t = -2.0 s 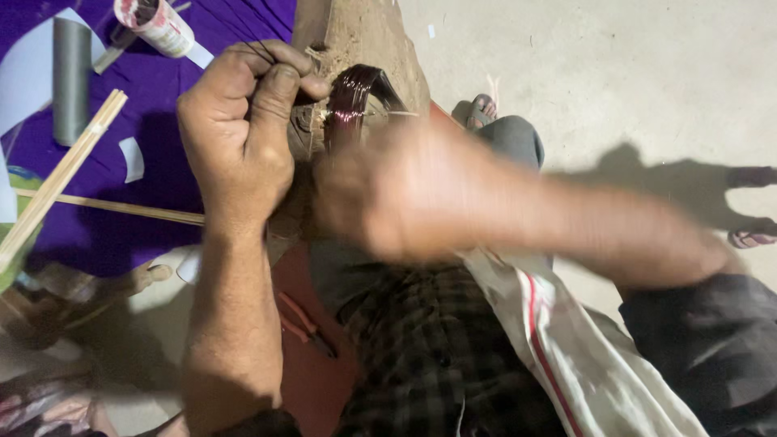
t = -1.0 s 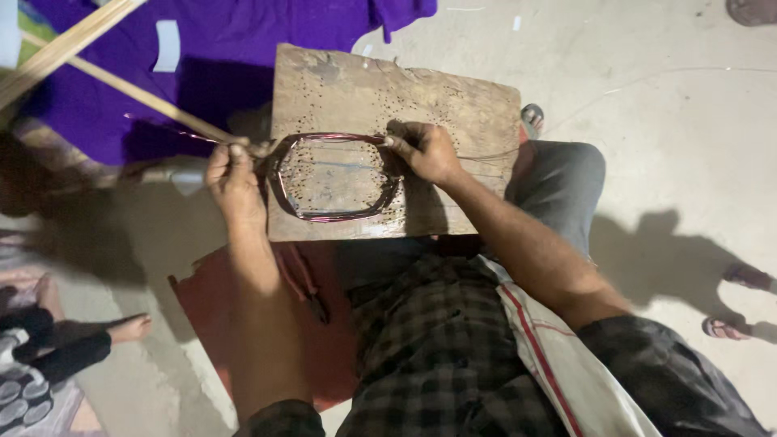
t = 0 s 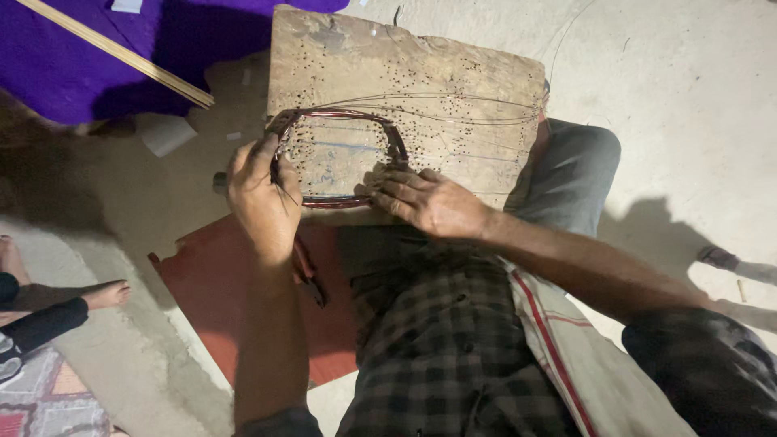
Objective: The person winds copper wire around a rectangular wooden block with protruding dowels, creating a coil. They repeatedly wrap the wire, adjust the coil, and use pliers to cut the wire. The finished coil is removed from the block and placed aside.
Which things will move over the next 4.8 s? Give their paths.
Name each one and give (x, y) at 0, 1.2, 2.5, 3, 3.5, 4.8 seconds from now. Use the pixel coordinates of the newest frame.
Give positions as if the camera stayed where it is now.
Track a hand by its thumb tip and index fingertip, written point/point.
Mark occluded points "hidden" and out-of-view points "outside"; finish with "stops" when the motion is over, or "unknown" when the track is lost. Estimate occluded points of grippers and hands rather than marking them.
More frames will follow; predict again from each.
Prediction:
thick copper wire coil: (340, 158) (335, 166) (332, 180) (343, 196) (378, 217) (407, 221)
left hand: (281, 159)/(274, 134) (282, 167)/(274, 146) (272, 173)/(269, 155) (284, 186)/(278, 169) (351, 187)/(352, 170) (363, 215)/(373, 196)
right hand: (409, 208)/(379, 190) (393, 192)/(378, 155) (380, 132)/(382, 140) (368, 154)/(367, 141) (373, 183)/(369, 164) (413, 198)/(410, 186)

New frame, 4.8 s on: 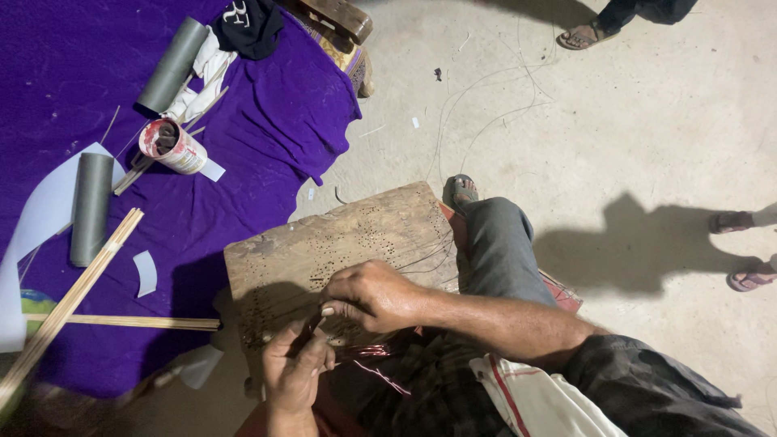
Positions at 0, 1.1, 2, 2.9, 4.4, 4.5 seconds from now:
thick copper wire coil: (346, 328) (383, 305) (383, 315) (405, 280) (456, 229) (457, 226)
left hand: (314, 341)/(319, 322) (349, 314)/(354, 318) (365, 314)/(366, 306) (304, 298)/(297, 302) (272, 325)/(244, 303) (262, 334)/(234, 308)
right hand: (331, 312)/(328, 303) (361, 268)/(363, 263) (372, 294)/(370, 283) (401, 265)/(396, 257) (457, 214)/(460, 201) (461, 209)/(466, 198)

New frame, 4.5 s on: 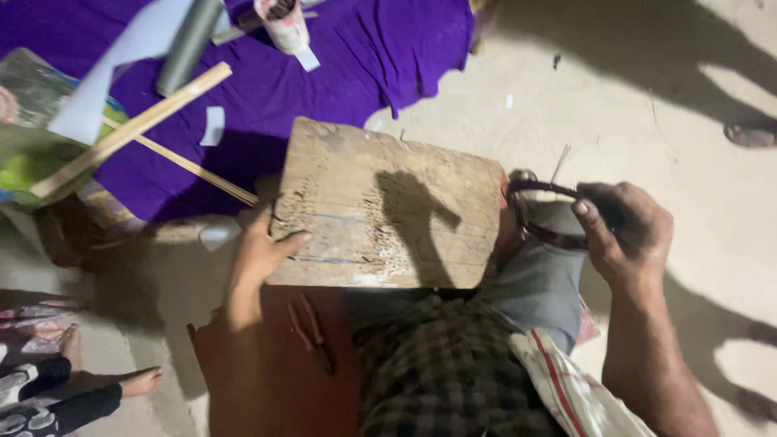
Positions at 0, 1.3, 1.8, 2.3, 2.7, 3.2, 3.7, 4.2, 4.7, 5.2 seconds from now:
wooden block with pegs: (388, 209) (376, 217) (382, 226) (391, 221) (392, 230) (382, 227) (378, 219) (385, 214) (397, 235) (388, 257)
thick copper wire coil: (561, 216) (523, 215) (508, 223) (509, 220) (474, 229) (467, 247) (488, 231) (534, 210) (618, 133) (420, 122)
left hand: (310, 237)/(291, 203) (299, 241)/(282, 193) (307, 242)/(287, 201) (313, 231)/(278, 188) (338, 227)/(311, 189) (274, 209)/(246, 195) (296, 228)/(283, 201) (349, 230)/(324, 147) (382, 266)/(370, 173) (433, 273)/(416, 192)
right hand: (576, 201)/(584, 193) (535, 218)/(536, 202) (520, 220)/(523, 206) (523, 215)/(524, 201) (491, 232)/(484, 218) (477, 248)/(474, 229) (503, 229)/(500, 217) (555, 204)/(559, 191) (672, 140)/(681, 143) (436, 167)/(470, 137)

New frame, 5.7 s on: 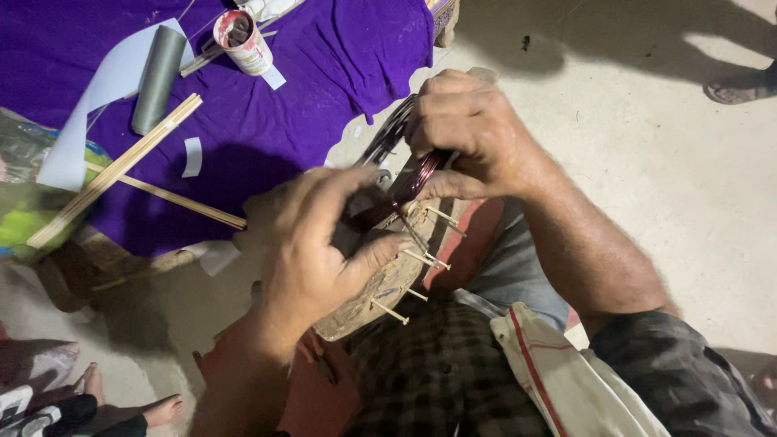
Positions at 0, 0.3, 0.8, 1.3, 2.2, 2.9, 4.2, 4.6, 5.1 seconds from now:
wooden block with pegs: (382, 261) (387, 245) (399, 210) (396, 211) (387, 215) (408, 216) (428, 186) (426, 181) (420, 186)
thick copper wire coil: (395, 164) (390, 177) (368, 144) (372, 144) (377, 156) (370, 171) (383, 141) (390, 133) (373, 117)
left hand: (407, 237)/(357, 177) (394, 215)/(374, 200) (341, 198)/(338, 193) (348, 211)/(337, 199) (356, 227)/(344, 210) (394, 220)/(360, 194) (404, 182)/(386, 147) (419, 159)/(386, 161) (413, 158)/(370, 180)
right hand: (412, 205)/(427, 159) (402, 199)/(393, 132) (428, 155)/(432, 19) (456, 150)/(423, 108) (441, 76)/(411, 93) (446, 129)/(442, 82) (419, 184)/(442, 168) (439, 174)/(447, 136) (439, 175)/(430, 163)

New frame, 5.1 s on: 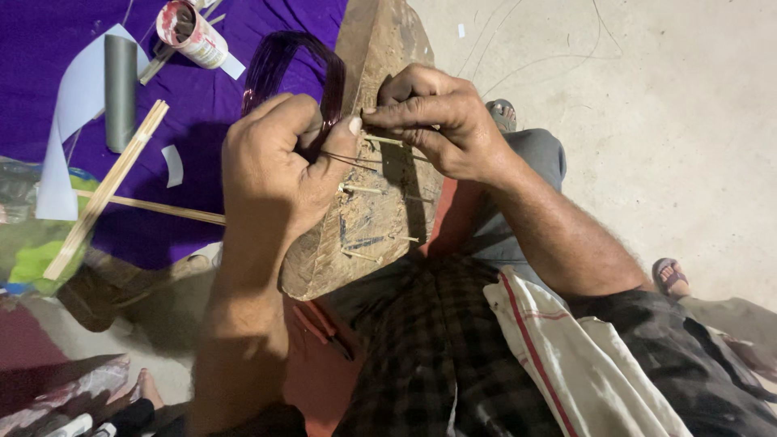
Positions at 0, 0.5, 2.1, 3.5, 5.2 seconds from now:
wooden block with pegs: (364, 152) (356, 159) (344, 210) (337, 223) (342, 221)
thick copper wire coil: (294, 85) (283, 100) (294, 149) hidden hidden
thin copper wire strands: (364, 121) (363, 135) (382, 173) hidden (382, 188)
left hand: (350, 122)/(309, 155) (333, 127)/(297, 123) (319, 149)/(289, 156) (280, 154)/(285, 133) (279, 141)/(289, 133)
right hand: (391, 135)/(375, 124) (394, 136)/(381, 129) (427, 134)/(438, 139) unknown

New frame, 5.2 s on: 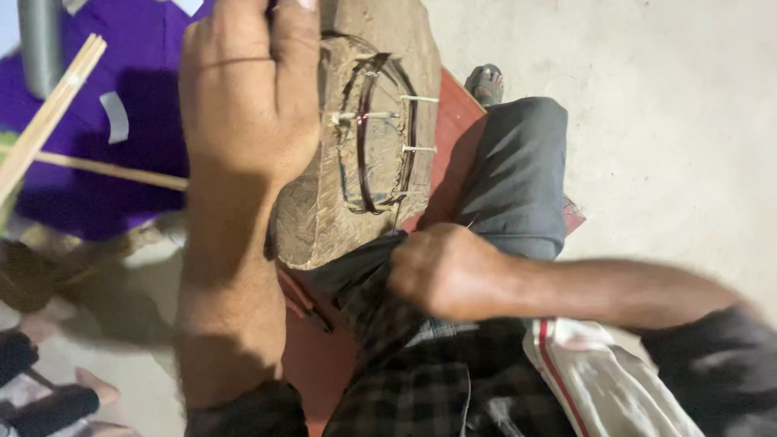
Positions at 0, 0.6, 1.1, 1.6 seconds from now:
wooden block with pegs: (362, 127) (372, 118) (371, 120) (381, 117)
left hand: outside outside outside outside/(318, 18)
right hand: (426, 272)/(433, 266) (427, 281)/(416, 268) (439, 127)/(446, 139) (433, 25)/(453, 29)

